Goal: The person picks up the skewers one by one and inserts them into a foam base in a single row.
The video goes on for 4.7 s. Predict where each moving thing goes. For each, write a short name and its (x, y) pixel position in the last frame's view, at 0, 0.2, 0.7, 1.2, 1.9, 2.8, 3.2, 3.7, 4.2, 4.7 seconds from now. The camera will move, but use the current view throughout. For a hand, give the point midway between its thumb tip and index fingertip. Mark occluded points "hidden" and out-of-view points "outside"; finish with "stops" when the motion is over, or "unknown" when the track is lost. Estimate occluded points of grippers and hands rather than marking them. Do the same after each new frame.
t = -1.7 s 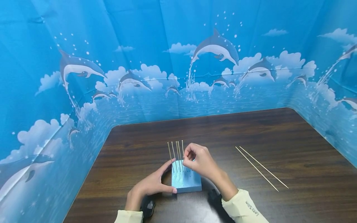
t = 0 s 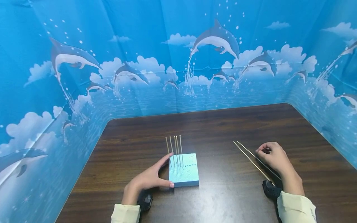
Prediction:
thin wooden skewer: (261, 162) (261, 162) (261, 162) (254, 148) (200, 138) (187, 148) stops
right hand: (254, 152) (252, 157) (252, 160) (247, 145) (196, 142) (184, 153) (184, 156) (185, 153) (219, 138) (246, 137)

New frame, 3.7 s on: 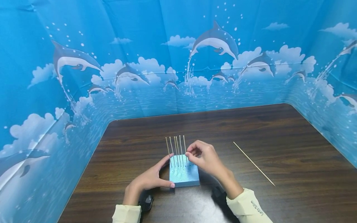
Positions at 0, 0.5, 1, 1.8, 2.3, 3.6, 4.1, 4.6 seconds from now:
thin wooden skewer: (254, 164) (254, 164) (254, 164) (253, 162) (254, 162) (203, 141) (191, 145) (187, 149)
right hand: (185, 153) (218, 138) (246, 137) (246, 153) (245, 158) (202, 144) (191, 146) (187, 153)

